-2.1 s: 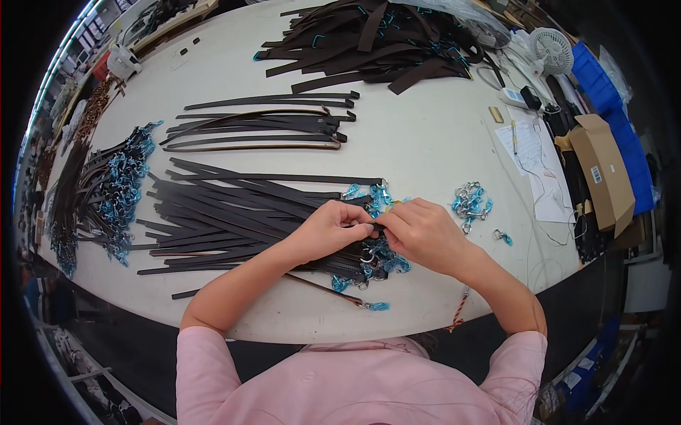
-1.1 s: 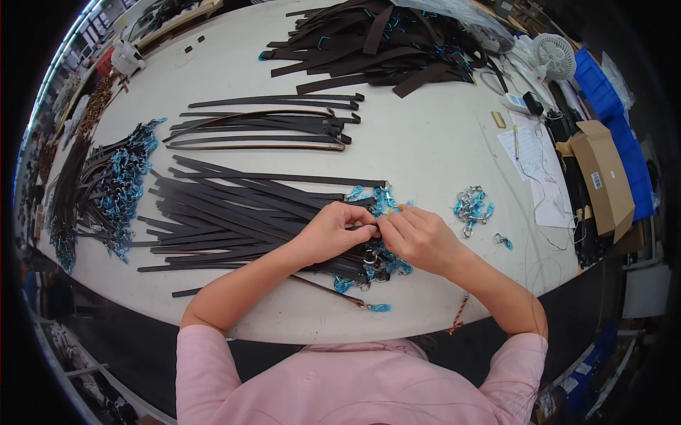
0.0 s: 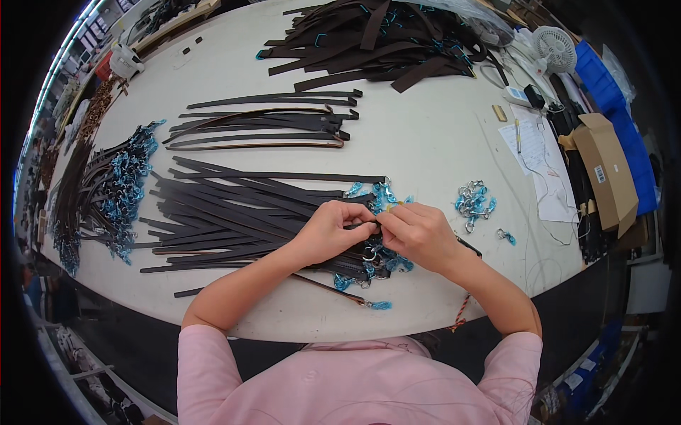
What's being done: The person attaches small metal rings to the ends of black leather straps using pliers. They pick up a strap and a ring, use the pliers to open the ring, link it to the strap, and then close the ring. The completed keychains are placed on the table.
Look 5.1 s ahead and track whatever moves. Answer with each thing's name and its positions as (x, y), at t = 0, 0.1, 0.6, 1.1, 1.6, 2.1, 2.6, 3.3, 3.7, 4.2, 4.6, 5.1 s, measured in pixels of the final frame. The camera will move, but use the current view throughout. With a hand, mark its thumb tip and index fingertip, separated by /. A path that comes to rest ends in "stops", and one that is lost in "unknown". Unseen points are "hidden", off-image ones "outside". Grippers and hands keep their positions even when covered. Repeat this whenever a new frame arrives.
black leather strap: (275, 239) (275, 240) (275, 239) (275, 239) (275, 238) (265, 247) (266, 244) (267, 218) (281, 229) (281, 229) (283, 235) (285, 236)
metal ring clasp with blue wrap: hidden hidden hidden hidden (395, 231) (386, 249) (380, 241) (444, 214) stops
red-handled snips with cord: (468, 248) (468, 248) (468, 248) (468, 248) (468, 248) (468, 248) (468, 248) (468, 248) (457, 243) (420, 231) (392, 218) (389, 215)
left hand: (373, 230)/(374, 229) (373, 230)/(373, 230) (374, 230)/(374, 230) (374, 230)/(375, 230) (374, 227)/(377, 228) (379, 238)/(378, 241) (374, 229)/(377, 240) (356, 207)/(352, 200) (364, 210)/(369, 210) (369, 207)/(373, 210) (371, 215)/(374, 215) (371, 214)/(374, 214)
right hand: (388, 230)/(391, 226) (387, 230)/(390, 226) (387, 228)/(390, 224) (388, 229)/(388, 219) (394, 217)/(388, 209) (398, 250)/(388, 238) (393, 240)/(388, 224) (469, 209)/(473, 198) (466, 254)/(466, 238) (416, 237)/(420, 223) (390, 230)/(397, 223) (386, 229)/(396, 224)

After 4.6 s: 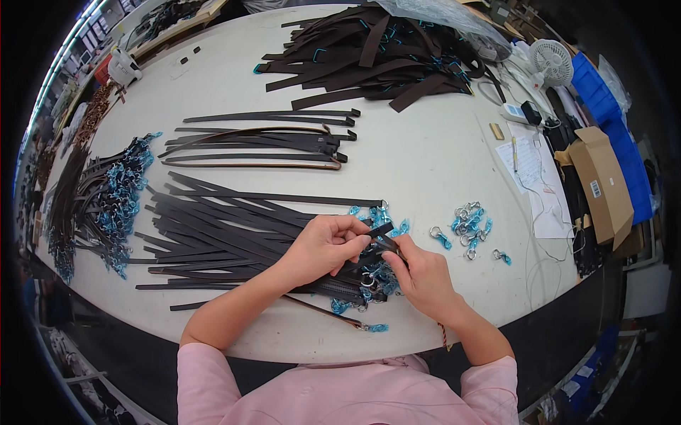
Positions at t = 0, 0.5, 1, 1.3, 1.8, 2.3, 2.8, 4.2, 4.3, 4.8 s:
black leather strap: (281, 260) (281, 261) (280, 258) (280, 260) (281, 264) (282, 265) (281, 263) (247, 162) (256, 169) (256, 169)
black leather strap: hidden hidden hidden hidden hidden hidden hidden (275, 282) (275, 282) (257, 278)
red-handled snips with cord: (390, 246) (387, 244) (395, 241) (390, 246) (386, 245) (387, 245) (386, 245) (413, 259) stops
left hand: (368, 240)/(371, 239) (368, 240)/(371, 238) (367, 238)/(370, 237) (367, 240)/(369, 239) (368, 243)/(369, 240) (367, 242)/(371, 240) (368, 243)/(369, 238) (315, 150)/(319, 139) (306, 162)/(311, 146) (292, 284)/(297, 260)
right hand: (387, 254)/(394, 248) (383, 253)/(393, 248) (389, 250)/(396, 248) (384, 253)/(392, 249) (380, 254)/(393, 250) (381, 252)/(392, 249) (380, 252)/(391, 249) (398, 257)/(400, 246) (399, 257)/(399, 246) (401, 261)/(403, 247)

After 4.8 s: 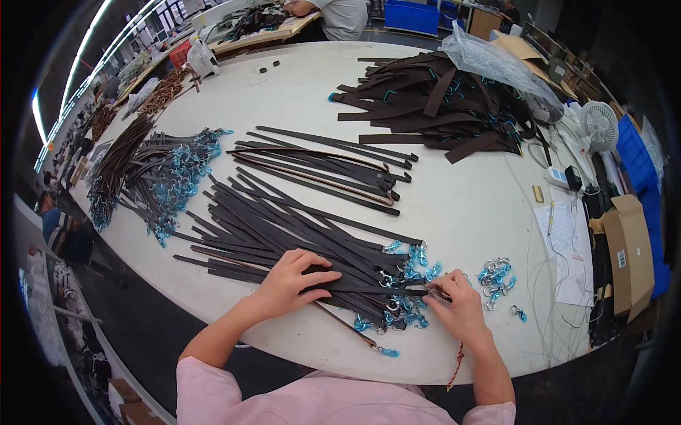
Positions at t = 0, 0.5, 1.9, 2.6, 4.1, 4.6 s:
black leather strap: (296, 282) (302, 253) (321, 267) (311, 265) (309, 271) (309, 272)
red-handled snips with cord: (439, 293) (422, 290) (445, 289) (429, 292) (416, 278) (423, 280)
left hand: (325, 295)/(336, 275) (311, 262)/(316, 250) (391, 290)/(398, 277) (388, 288)/(396, 280) (399, 274)/(399, 276) (398, 274)/(399, 275)
right hand: (426, 298)/(431, 285) (402, 295)/(404, 282) (431, 284)/(428, 285) (416, 294)/(419, 282) (410, 285)/(419, 284) (416, 285)/(422, 283)

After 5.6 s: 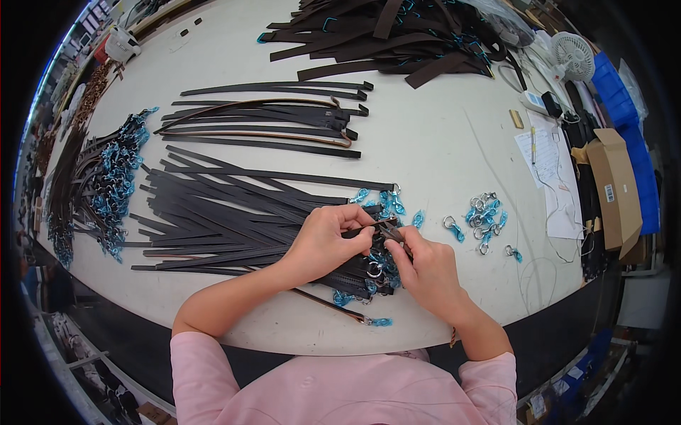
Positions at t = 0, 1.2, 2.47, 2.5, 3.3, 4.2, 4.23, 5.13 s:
red-handled snips with cord: (394, 234) (393, 231) (390, 231) (390, 231) (391, 231) (400, 224) (406, 219) (392, 231)

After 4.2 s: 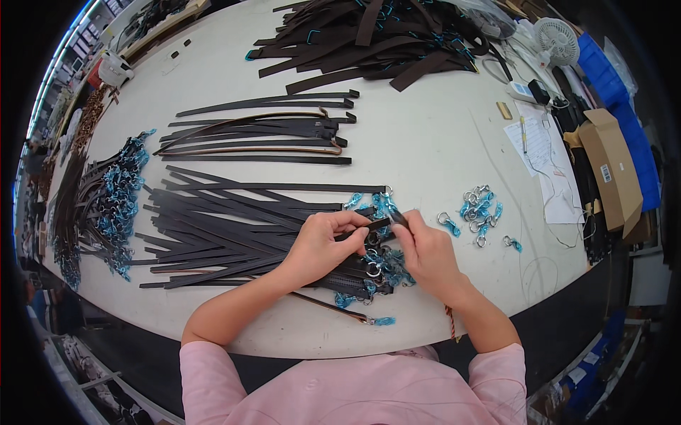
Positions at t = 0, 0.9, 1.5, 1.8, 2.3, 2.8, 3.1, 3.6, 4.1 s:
red-handled snips with cord: (399, 219) (387, 231) (385, 229) (394, 233) (392, 228) stops

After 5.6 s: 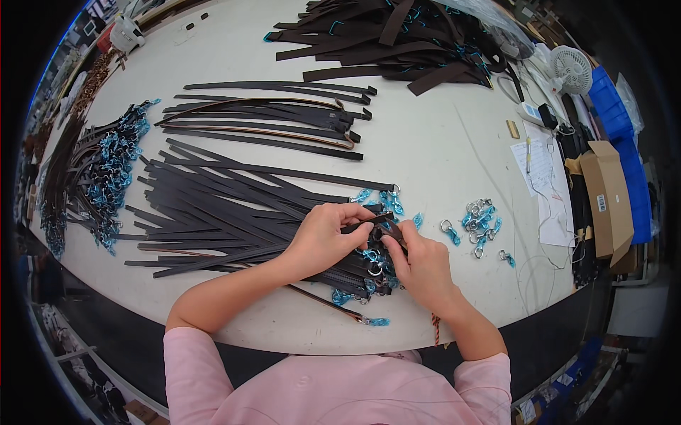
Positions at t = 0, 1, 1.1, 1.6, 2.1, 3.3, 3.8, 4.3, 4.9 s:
red-handled snips with cord: (395, 232) (394, 233) (391, 232) (384, 227) (398, 231) (386, 227) (409, 224) (396, 231) (391, 228)

